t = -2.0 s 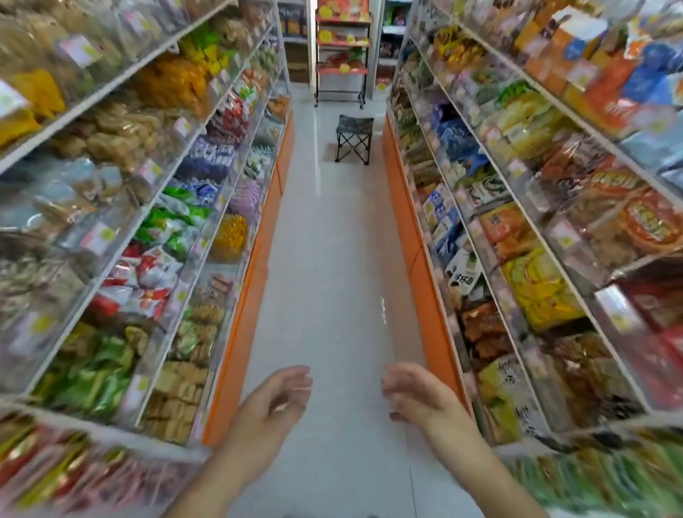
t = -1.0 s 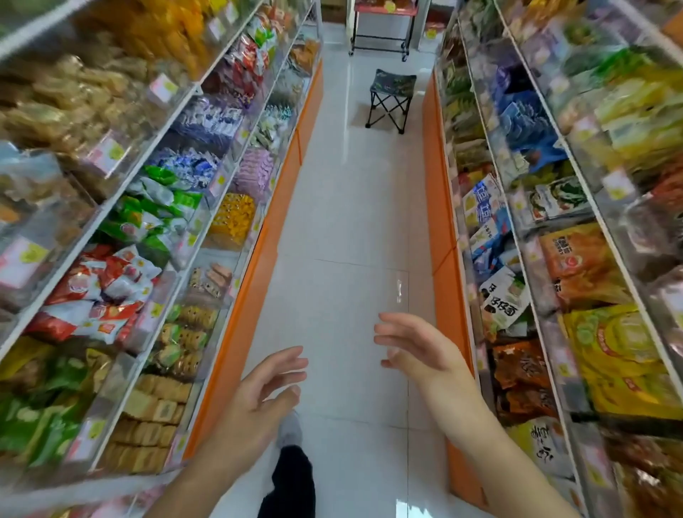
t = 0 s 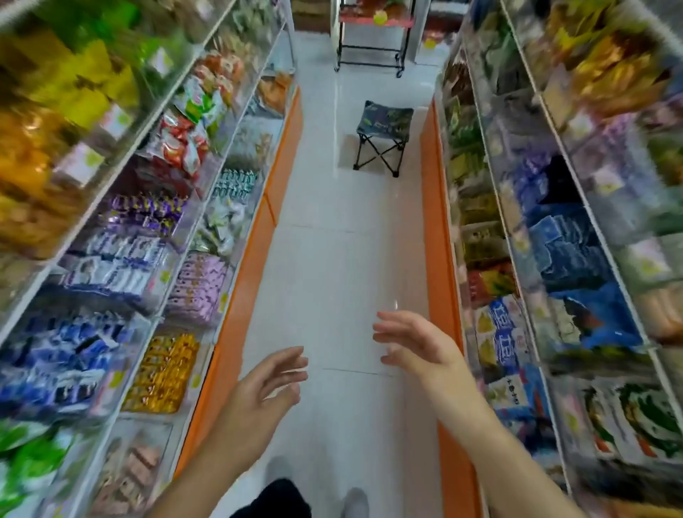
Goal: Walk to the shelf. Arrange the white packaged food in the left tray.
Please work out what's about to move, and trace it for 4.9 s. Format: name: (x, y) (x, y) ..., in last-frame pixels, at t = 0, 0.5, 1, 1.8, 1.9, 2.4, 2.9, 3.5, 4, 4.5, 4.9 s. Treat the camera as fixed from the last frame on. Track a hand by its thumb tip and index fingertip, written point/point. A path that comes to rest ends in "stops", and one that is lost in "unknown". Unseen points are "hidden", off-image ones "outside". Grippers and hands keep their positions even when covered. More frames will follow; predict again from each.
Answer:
white and blue snack packet: hidden hidden hidden hidden hidden hidden hidden hidden hidden (292, 53) (279, 62)
left hand: (291, 390)/(299, 355) (310, 155)/(318, 133) (341, 74)/(344, 59) outside outside outside outside (298, 16)/(292, 3) (293, 69)/(284, 68) (303, 67)/(297, 60) (288, 68)/(278, 61)
right hand: (395, 348)/(383, 318) (379, 168)/(373, 145) (396, 78)/(389, 60) outside outside outside outside (302, 7)/(294, 5) (291, 66)/(284, 63) (301, 62)/(293, 56) (281, 70)/(268, 58)

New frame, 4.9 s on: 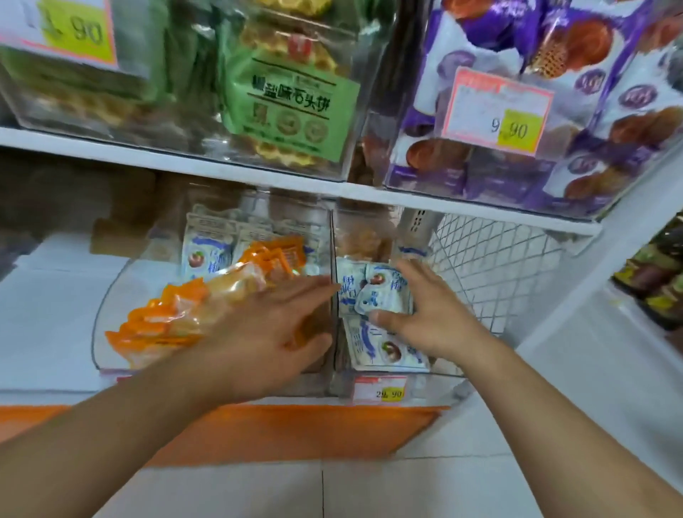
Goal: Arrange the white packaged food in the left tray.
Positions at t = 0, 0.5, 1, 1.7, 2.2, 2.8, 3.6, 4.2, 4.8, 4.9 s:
white and blue snack packet: (384, 290) (373, 269) (212, 232) (192, 270) hidden hidden hidden hidden hidden hidden
white and blue snack packet: hidden hidden (377, 292) (344, 294) (222, 258) (174, 253) (174, 253) hidden hidden hidden
white and blue snack packet: (384, 347) (384, 347) (384, 347) (384, 347) (374, 341) (303, 288) (221, 253) hidden hidden hidden
white and blue snack packet: hidden hidden hidden hidden hidden hidden (372, 273) (236, 258) hidden hidden
white and blue snack packet: hidden hidden hidden hidden hidden (380, 352) (380, 352) (375, 350) (280, 238) (245, 224)
left hand: (333, 332)/(343, 274) (324, 287)/(319, 261) (231, 242)/(208, 224) (341, 302)/(333, 275) (241, 263)/(212, 229) (305, 283)/(293, 256) (324, 299)/(313, 240) (263, 268)/(261, 233) (279, 267)/(273, 235) (244, 250)/(234, 219)
right hand: (367, 314)/(391, 255) (365, 298)/(376, 249) (376, 299)/(375, 253) (336, 328)/(335, 255) (376, 356)/(359, 307) (340, 271)/(335, 258) (389, 263)/(377, 253) (373, 357)/(381, 341) (355, 264)/(349, 252) (365, 298)/(359, 271)

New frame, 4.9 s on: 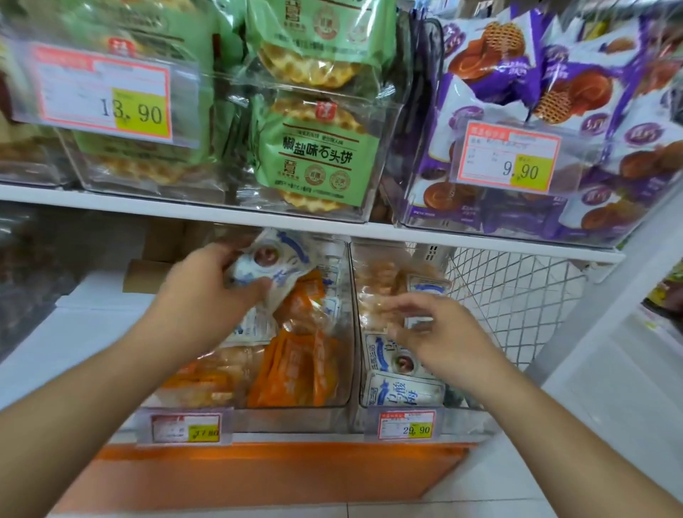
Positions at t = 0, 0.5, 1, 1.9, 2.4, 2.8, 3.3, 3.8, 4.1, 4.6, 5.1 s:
white and blue snack packet: (395, 359) (399, 352) (426, 319) (317, 300) (317, 300) (317, 300) (317, 300) hidden hidden hidden hidden
pair of white and blue snack packets: hidden hidden hidden (381, 367) (381, 367) (384, 366) (419, 317) (284, 277) (290, 286) stops
orange snack packet: hidden (319, 367) (359, 319) (333, 314) (404, 320) (396, 356) (396, 356) hidden hidden hidden hidden
left hand: (270, 287)/(260, 258) (313, 335)/(329, 312) (390, 354)/(376, 301) (334, 325)/(338, 316) (362, 360)/(367, 308) (359, 365)/(367, 312) (390, 362)/(370, 287) (299, 280)/(280, 277) (275, 305)/(232, 252) (372, 362)/(376, 316) (370, 361)/(376, 318)
right hand: (388, 331)/(380, 304) (394, 363)/(397, 334) (408, 316)/(401, 294) (375, 306)/(376, 304) (429, 315)/(439, 272) (402, 375)/(383, 338) (434, 300)/(432, 302) (371, 301)/(370, 285) (410, 319)/(403, 300) (428, 355)/(420, 335) (417, 347)/(407, 334)

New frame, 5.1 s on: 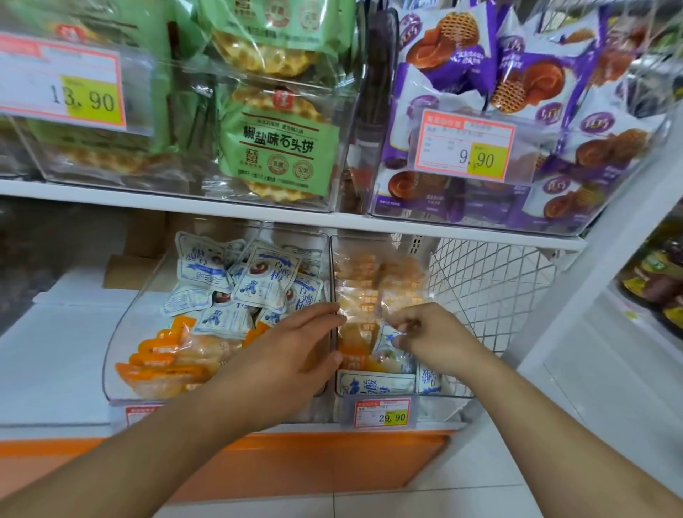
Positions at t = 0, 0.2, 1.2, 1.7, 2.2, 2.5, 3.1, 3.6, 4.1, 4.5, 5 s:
white and blue snack packet: (393, 345) (392, 332) (285, 291) (287, 267) hidden hidden hidden hidden hidden hidden hidden
white and blue snack packet: (428, 378) (428, 378) (421, 363) (410, 330) (255, 252) (260, 269) (240, 261) hidden hidden hidden hidden
white and blue snack packet: (376, 383) (376, 383) (376, 383) (376, 383) (376, 383) (370, 384) (381, 324) (282, 257) (243, 263) stops
white and blue snack packet: hidden hidden hidden hidden hidden hidden hidden (412, 381) (412, 381) (426, 380) (434, 359)
left hand: (344, 350)/(351, 308) (344, 349)/(349, 307) (302, 298)/(307, 253) (345, 329)/(350, 295) (277, 255)/(263, 266) (282, 280)/(271, 252) (366, 352)/(340, 285) (277, 260)/(270, 246) (398, 348)/(410, 324) (430, 360)/(440, 355) (431, 328)/(442, 333)
right hand: (396, 337)/(386, 325) (409, 309)/(408, 316) (445, 358)/(385, 326) (427, 310)/(424, 295) (396, 320)/(380, 305) (390, 385)/(382, 377) (396, 301)/(390, 295) (404, 308)/(395, 296) (454, 343)/(429, 316) unknown

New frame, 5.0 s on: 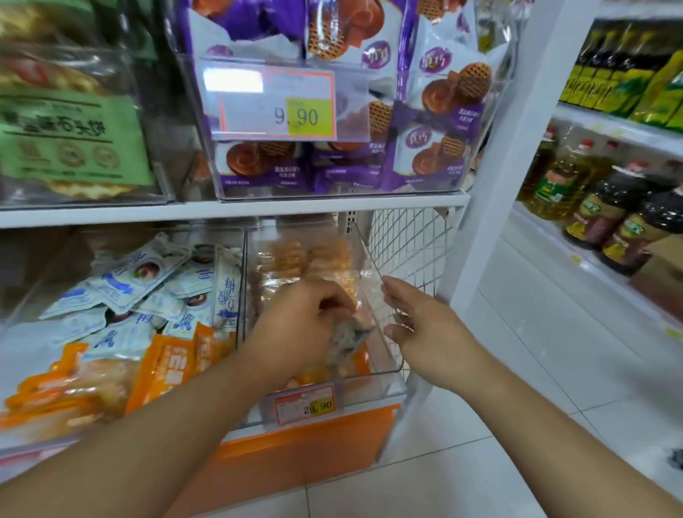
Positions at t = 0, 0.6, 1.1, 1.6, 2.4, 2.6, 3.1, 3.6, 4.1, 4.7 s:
white and blue snack packet: (347, 340) (238, 299) (182, 293) stops
orange snack packet: hidden (124, 385) (114, 380) (105, 374) (279, 364) (239, 378) (239, 378) (239, 378) hidden hidden
orange snack packet: hidden hidden hidden hidden (160, 386) (160, 386) (146, 379) (274, 284) (295, 350) (295, 350)
bunch of orange snack packets: hidden hidden hidden hidden hidden hidden hidden (179, 375) (179, 375) (94, 383)
left hand: (344, 307)/(355, 311) (118, 311)/(129, 305) (141, 354)/(148, 323) (130, 341)/(142, 330) (135, 353)/(141, 331) (104, 371)/(116, 346) (116, 358)/(133, 349) (51, 361)/(59, 331) outside outside
right hand: (383, 319)/(362, 285) (235, 298)/(233, 298) (227, 325)/(182, 307) (173, 338)/(167, 337) (310, 351)/(306, 312) (265, 337)/(254, 302) (203, 347)/(188, 292) (297, 305)/(290, 303) (42, 418)/(54, 356) (85, 388)/(62, 400)

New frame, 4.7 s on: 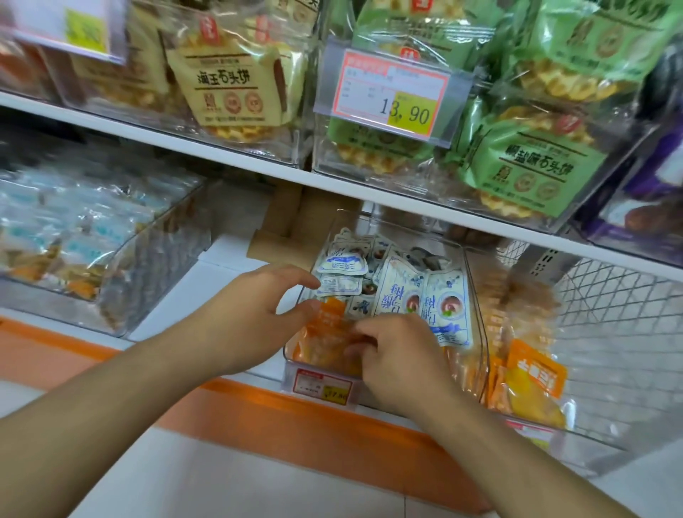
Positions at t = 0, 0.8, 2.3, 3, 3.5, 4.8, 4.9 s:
bunch of orange snack packets: (344, 336) (564, 322) (520, 374) (520, 374) hidden hidden hidden
bunch of orange snack packets: (315, 342) (315, 342) (324, 344) (339, 314) (427, 291) (515, 349) (515, 349)
left hand: (318, 297)/(325, 277) (570, 350)/(545, 295) (317, 314)/(326, 259) (344, 323)/(337, 261) (419, 325)/(417, 290) (340, 309)/(337, 256) (340, 308)/(339, 256)
right hand: (367, 343)/(347, 344) (606, 334)/(624, 320) (336, 365)/(328, 326) (361, 311)/(362, 308) (433, 320)/(447, 289) (385, 332)/(379, 322) (385, 345)/(379, 324)

